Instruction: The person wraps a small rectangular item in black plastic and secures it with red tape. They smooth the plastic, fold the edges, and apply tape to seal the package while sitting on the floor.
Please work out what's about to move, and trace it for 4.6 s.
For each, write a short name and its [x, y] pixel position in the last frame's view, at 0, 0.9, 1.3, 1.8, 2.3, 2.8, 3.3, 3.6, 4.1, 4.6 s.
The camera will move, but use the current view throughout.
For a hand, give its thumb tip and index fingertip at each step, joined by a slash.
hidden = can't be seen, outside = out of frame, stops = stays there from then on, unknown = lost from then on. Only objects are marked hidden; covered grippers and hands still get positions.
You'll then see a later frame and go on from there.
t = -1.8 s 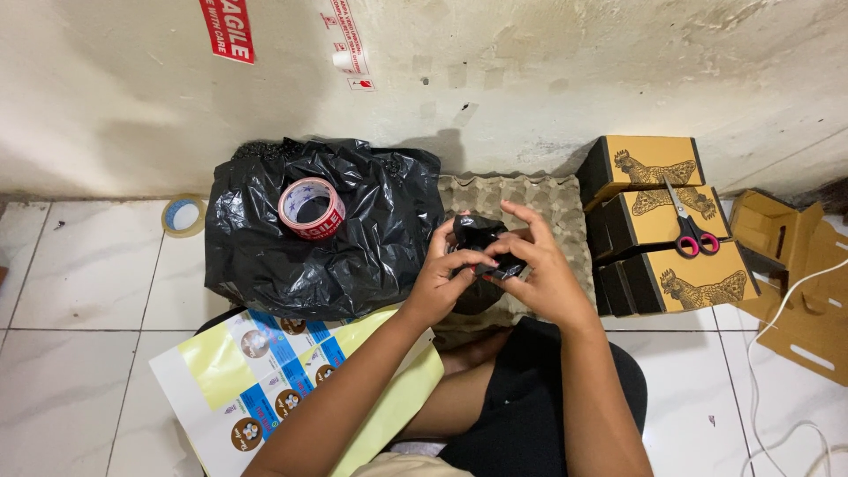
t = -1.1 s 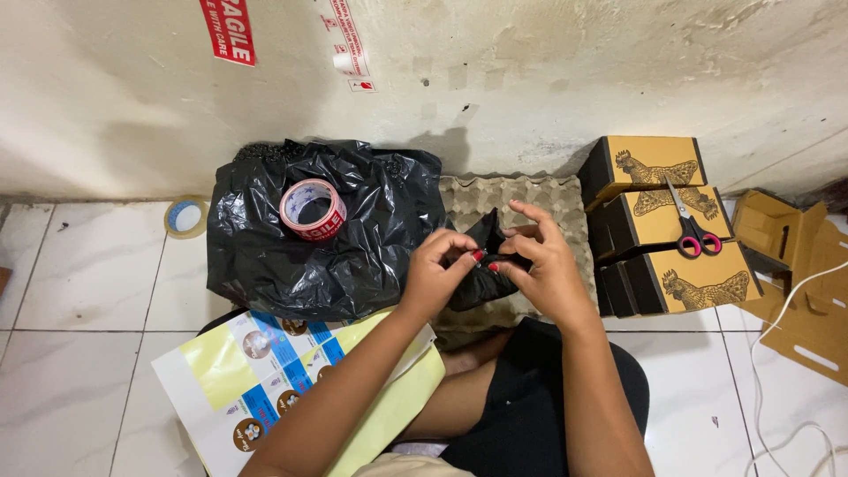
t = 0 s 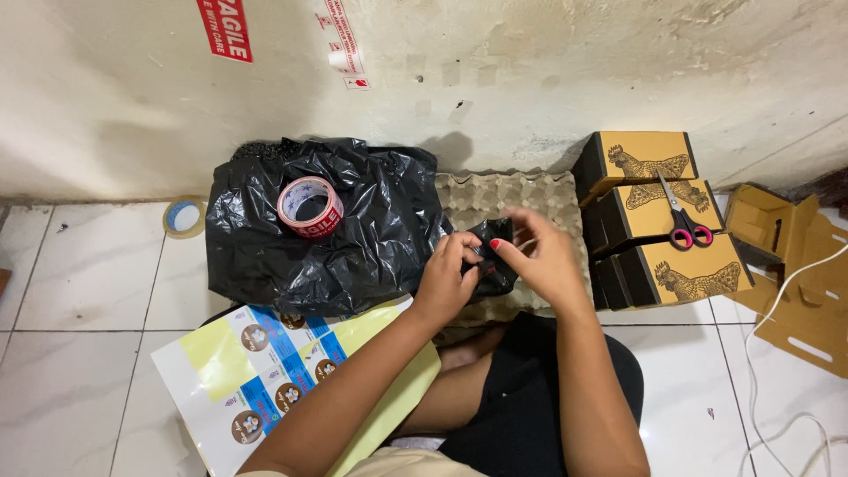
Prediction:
left hand: [474, 270]/[476, 247] [472, 257]/[458, 241] [470, 249]/[474, 247] [474, 251]/[480, 240] [482, 252]/[477, 222] [484, 253]/[478, 228] [486, 262]/[481, 235] [486, 260]/[479, 233] [487, 267]/[484, 238] [487, 265]/[484, 239]
right hand: [494, 247]/[507, 216] [484, 266]/[498, 214] [485, 259]/[498, 205] [489, 263]/[496, 218] [490, 265]/[497, 220] [486, 251]/[503, 205] [525, 242]/[532, 242] [506, 243]/[519, 243] [509, 227]/[513, 241] [507, 221]/[514, 234]

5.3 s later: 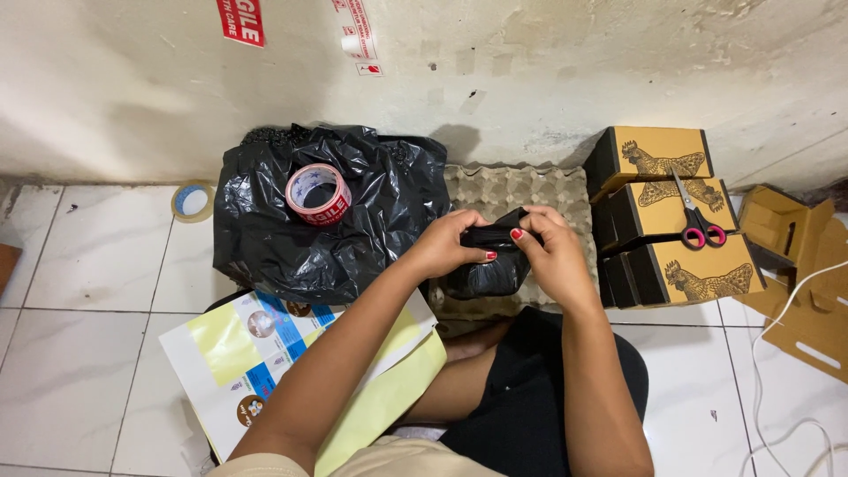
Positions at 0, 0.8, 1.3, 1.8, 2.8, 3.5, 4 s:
left hand: [489, 259]/[489, 231] [487, 250]/[485, 235] [484, 246]/[483, 235] [474, 268]/[479, 236] [483, 268]/[489, 233] stops
right hand: [517, 231]/[518, 240] [488, 255]/[514, 228] [503, 248]/[512, 247] [506, 246]/[515, 252] [504, 272]/[484, 250] [498, 255]/[500, 255] [499, 252]/[498, 247]

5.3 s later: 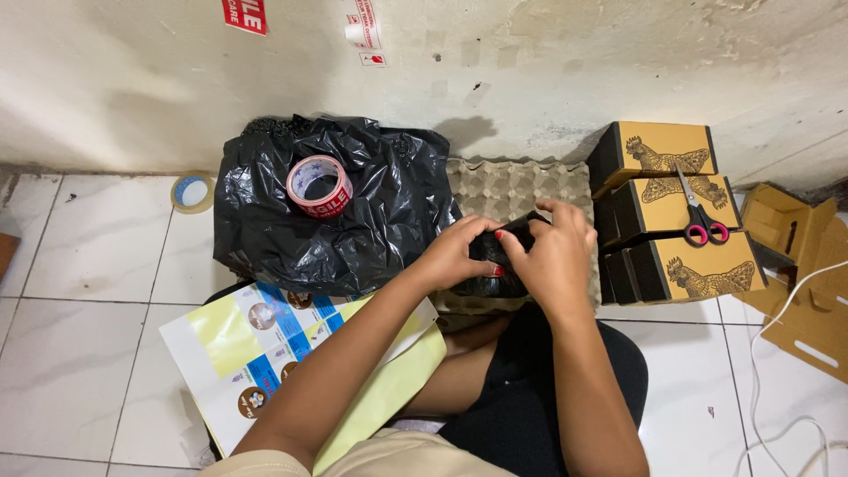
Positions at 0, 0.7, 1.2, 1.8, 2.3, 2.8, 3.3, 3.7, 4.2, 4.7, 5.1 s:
small package wrapped in black plastic: [492, 260] [500, 263] [494, 263] [494, 262] [490, 260] [481, 249] [486, 241] [492, 233] [504, 229] stops
left hand: [500, 271]/[502, 231] [494, 272]/[500, 237] [489, 264]/[495, 230] [492, 250]/[492, 240] [490, 244]/[494, 224] [470, 232]/[470, 224] [472, 237]/[474, 236] [468, 232]/[467, 231] [493, 228]/[489, 228] stops
right hand: [505, 232]/[526, 236] [520, 246]/[521, 256] [520, 246]/[516, 256] [520, 244]/[513, 251] [521, 251]/[509, 249] [556, 220]/[541, 205] [507, 222]/[496, 220] [507, 215]/[535, 190] [524, 231]/[516, 224] [522, 224]/[515, 218] [501, 238]/[517, 228]

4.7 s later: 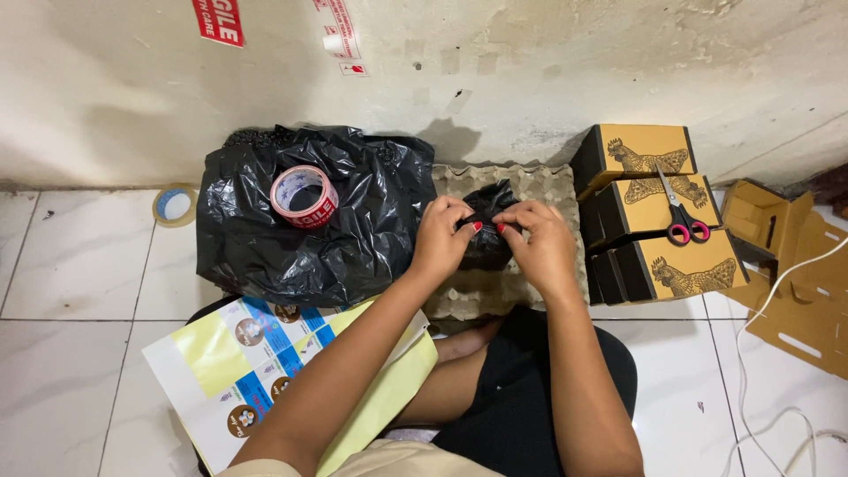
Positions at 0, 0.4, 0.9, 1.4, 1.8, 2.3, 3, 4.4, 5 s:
left hand: [472, 227]/[470, 224] [474, 227]/[472, 226] [464, 242]/[452, 211] [467, 242]/[460, 227] [467, 235]/[466, 228] [472, 230]/[472, 224] [485, 227]/[472, 217] [485, 234]/[477, 215] [485, 227]/[488, 178]
right hand: [503, 226]/[496, 221] [483, 242]/[498, 230] [492, 232]/[499, 230] [487, 243]/[501, 213] [498, 240]/[508, 225] [507, 235]/[508, 223] [504, 224]/[509, 221] stops

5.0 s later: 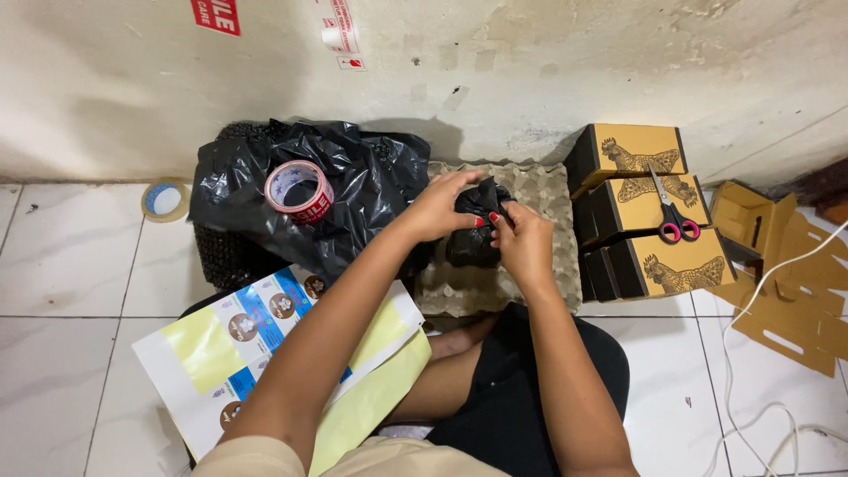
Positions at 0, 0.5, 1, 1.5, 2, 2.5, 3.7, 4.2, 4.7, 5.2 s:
small package wrapped in black plastic: [477, 227] [476, 233] [479, 237] [489, 236] [488, 236] [488, 234] [483, 234] [483, 238] stops
left hand: [481, 222]/[484, 173] [494, 224]/[493, 203] [496, 217]/[496, 211] [484, 214]/[487, 212] [485, 214]/[488, 209] [480, 210]/[484, 207] [491, 216]/[488, 198] [479, 214]/[480, 205] [477, 216]/[484, 213] [475, 219]/[487, 226]
right hand: [498, 215]/[490, 216] [503, 217]/[504, 211] [507, 210]/[499, 219] [515, 211]/[522, 185] [496, 224]/[499, 208] [491, 226]/[497, 212] [491, 214]/[494, 206] [497, 210]/[498, 204] [496, 215]/[500, 211] [498, 217]/[496, 222]

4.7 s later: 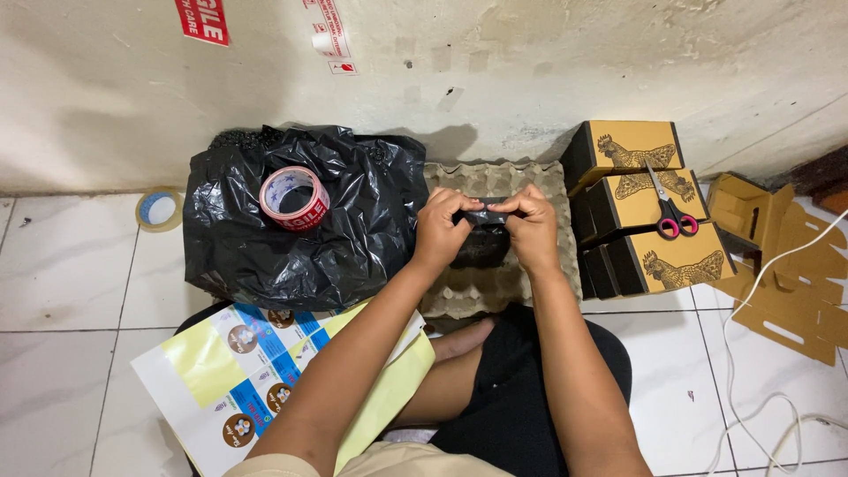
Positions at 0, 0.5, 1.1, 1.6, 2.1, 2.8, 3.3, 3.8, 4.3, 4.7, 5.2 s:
right hand: [492, 210]/[495, 207] [494, 212]/[492, 218] [491, 203]/[492, 200] [496, 212]/[491, 201] [509, 217]/[516, 182] [487, 214]/[488, 205] [491, 221]/[477, 213] [488, 216]/[479, 213] [488, 214]/[489, 204] stops

